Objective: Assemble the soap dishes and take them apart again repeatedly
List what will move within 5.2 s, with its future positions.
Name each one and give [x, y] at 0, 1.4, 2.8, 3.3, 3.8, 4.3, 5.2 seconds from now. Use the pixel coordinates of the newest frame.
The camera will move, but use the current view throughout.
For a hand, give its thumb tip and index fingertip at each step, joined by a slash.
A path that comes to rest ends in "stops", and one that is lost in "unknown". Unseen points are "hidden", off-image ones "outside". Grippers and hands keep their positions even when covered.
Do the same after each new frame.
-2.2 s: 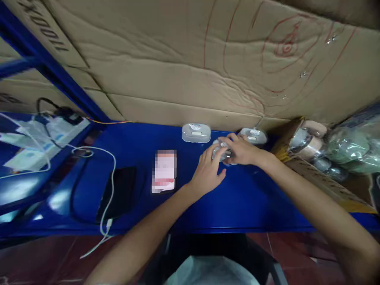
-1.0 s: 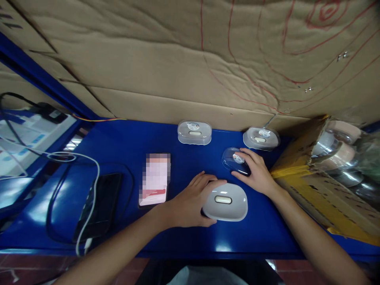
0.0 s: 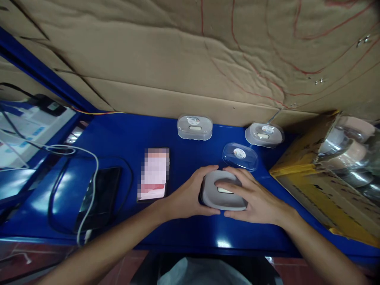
gray slotted soap dish body: [224, 191] [218, 182] [234, 165] [205, 163] [203, 173] stops
cream soap dish base: [224, 190] hidden [228, 211] [225, 210] [225, 212] [226, 198] [213, 181]
clear soap dish lid: [195, 125] [195, 125] [195, 125] [195, 125] [193, 125] [195, 123] [259, 188]
left hand: [221, 219]/[216, 166] [223, 204]/[213, 156] [210, 227]/[219, 191] [210, 233]/[212, 192] [217, 235]/[229, 214] [217, 210]/[217, 206] [205, 191]/[206, 189]
right hand: [226, 213]/[216, 186] [225, 203]/[219, 175] [232, 181]/[232, 157] [207, 179]/[201, 158] [197, 146]/[195, 119] [194, 139]/[200, 111] [257, 203]/[265, 176]

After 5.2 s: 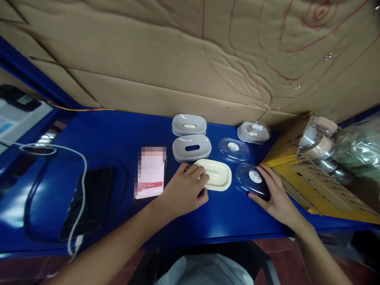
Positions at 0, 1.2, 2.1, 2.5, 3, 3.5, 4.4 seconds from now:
cream soap dish base: [212, 175] [219, 199] [215, 201] [215, 201] [215, 201] [215, 201] [204, 199]
clear soap dish lid: [252, 180] hidden hidden hidden [240, 152] stops
gray slotted soap dish body: [189, 125] [190, 126] [184, 135] [193, 138] [251, 145] [254, 144] [245, 188]
cream soap dish base: [189, 126] [189, 126] [187, 141] [185, 150] [227, 186] [250, 182] hidden
left hand: [203, 186]/[205, 184] [223, 206]/[220, 182] [174, 138]/[175, 122] [184, 148]/[175, 125] [227, 203]/[227, 170] [237, 183]/[242, 167] [213, 214]/[216, 200]
right hand: [250, 194]/[257, 169] [202, 140]/[196, 121] [183, 152]/[180, 126] [191, 145]/[184, 128] [247, 160]/[252, 130] [252, 158]/[252, 132] [244, 204]/[240, 182]

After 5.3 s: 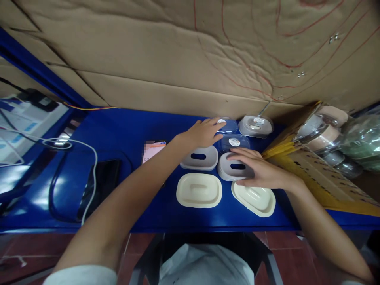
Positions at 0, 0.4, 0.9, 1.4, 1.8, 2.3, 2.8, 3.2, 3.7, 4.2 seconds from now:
clear soap dish lid: [224, 125] [200, 126] [193, 124] stops
gray slotted soap dish body: [199, 158] [199, 158] [199, 156] [192, 152] [195, 144] [191, 142] stops
cream soap dish base: [199, 190] [199, 190] [199, 190] [199, 190] [199, 190] [201, 192] [192, 169] stops
clear soap dish lid: [235, 144] [235, 144] [235, 144] [235, 144] [225, 125] stops
gray slotted soap dish body: [236, 167] [233, 163] [230, 157] [224, 153] [226, 146] [229, 146] stops
cream soap dish base: [254, 197] [254, 197] [254, 197] [254, 197] [254, 197] [250, 186] [237, 175] stops
clear soap dish lid: [256, 124] [256, 124] [256, 124] [256, 124] [256, 124] [256, 124] [256, 124] [249, 124] [249, 126] [249, 132]
gray slotted soap dish body: [255, 128] [255, 128] [255, 128] [255, 128] [255, 128] [255, 128] [255, 128] [247, 129] [247, 131] [247, 136]
left hand: [220, 136]/[224, 126] [197, 131]/[197, 125] [204, 165]/[202, 146] [203, 156]/[198, 135] [206, 145]/[200, 128] [210, 198]/[212, 174] [204, 190]/[208, 169] [245, 206]/[243, 184] [236, 209]/[237, 189] [187, 192]/[181, 174]
right hand: [236, 183]/[226, 161] [232, 182]/[224, 162] [231, 173]/[221, 157] [226, 169]/[215, 154] [219, 142]/[219, 129] [245, 190]/[240, 172] [242, 160]/[231, 147] [245, 130]/[247, 113] [249, 139]/[243, 116] [250, 145]/[241, 121]

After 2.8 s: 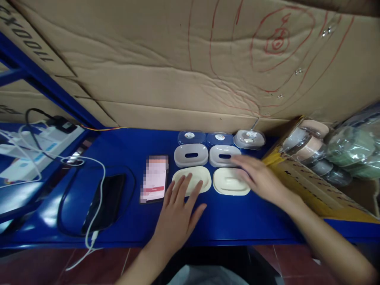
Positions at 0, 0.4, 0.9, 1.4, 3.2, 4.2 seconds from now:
clear soap dish lid: [249, 138] [244, 137] [244, 139] [245, 144] [250, 147] [250, 147]
gray slotted soap dish body: [249, 142] [242, 141] [243, 143] [243, 148] [249, 151] [249, 151]
smartphone with lit screen: [154, 179] [154, 179] [154, 179] [154, 179] [154, 179] [145, 184]
cardboard box of soap dishes: [324, 169] [324, 169] [324, 169] [324, 169] hidden [321, 154]
left hand: [204, 201]/[206, 180] [244, 216]/[241, 194] [236, 220]/[235, 199] [187, 203]/[181, 185] [175, 208]/[173, 193] [151, 197]/[131, 189]
right hand: [237, 171]/[227, 159] [240, 142]/[241, 127] [245, 150]/[238, 129] [247, 156]/[236, 134] unknown

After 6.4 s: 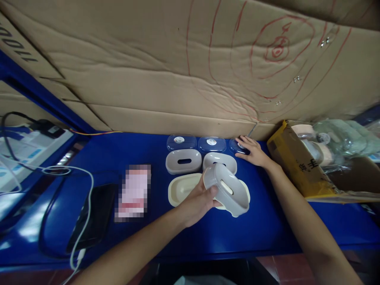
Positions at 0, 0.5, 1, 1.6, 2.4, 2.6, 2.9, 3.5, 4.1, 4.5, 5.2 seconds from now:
clear soap dish lid: [240, 146] [248, 146] [248, 146] [248, 146] [232, 144] [231, 149] stops
gray slotted soap dish body: [227, 188] [225, 186] [252, 167] [249, 167] [235, 163] [235, 164] [235, 164] [235, 164] [235, 164] [235, 164] [231, 163]
cream soap dish base: [227, 188] [227, 186] [222, 187] [231, 202] [235, 213] [232, 204] [239, 201] [266, 197] [247, 192] [239, 190] [242, 190]
smartphone with lit screen: [134, 192] [134, 192] [134, 192] [134, 192] [134, 192] [134, 192] [134, 192] [136, 189] [128, 187] [121, 186] [121, 188]
black phone with white cable: [93, 218] [93, 218] [93, 218] [93, 218] [93, 218] [93, 218] [93, 218] [92, 216] [84, 212] [77, 211] [81, 217]
left hand: [215, 186]/[221, 164] [220, 193]/[217, 164] [219, 188]/[215, 163] [234, 211]/[229, 176] [241, 225]/[235, 184] [234, 213]/[228, 176] [243, 232]/[224, 173] [152, 194]/[117, 182] [141, 194]/[106, 181] [134, 193]/[101, 181] [161, 213]/[155, 198]
right hand: [235, 154]/[235, 140] [238, 201]/[237, 154] [254, 178]/[243, 160] [249, 182]/[244, 160] [232, 146]/[231, 141] [254, 154]/[242, 143] [242, 221]/[237, 189] [266, 216]/[258, 188] [238, 204]/[235, 185] [232, 199]/[231, 180] [245, 149]/[250, 139]

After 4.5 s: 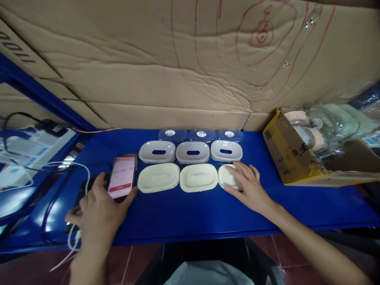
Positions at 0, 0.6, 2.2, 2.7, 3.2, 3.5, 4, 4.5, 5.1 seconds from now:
pink soap dish with clear lid: [296, 118] [296, 118] hidden hidden [225, 219] [211, 207] [208, 208] [215, 206] [212, 205]
left hand: [135, 183]/[104, 173] [160, 200]/[154, 186] [162, 199]/[163, 192] [162, 199]/[163, 192] [213, 259]/[186, 194] [198, 225]/[191, 193] [185, 214]/[191, 199] [216, 231]/[207, 206] [215, 219]/[189, 182]
right hand: [227, 186]/[227, 169] [239, 139]/[244, 129] unknown

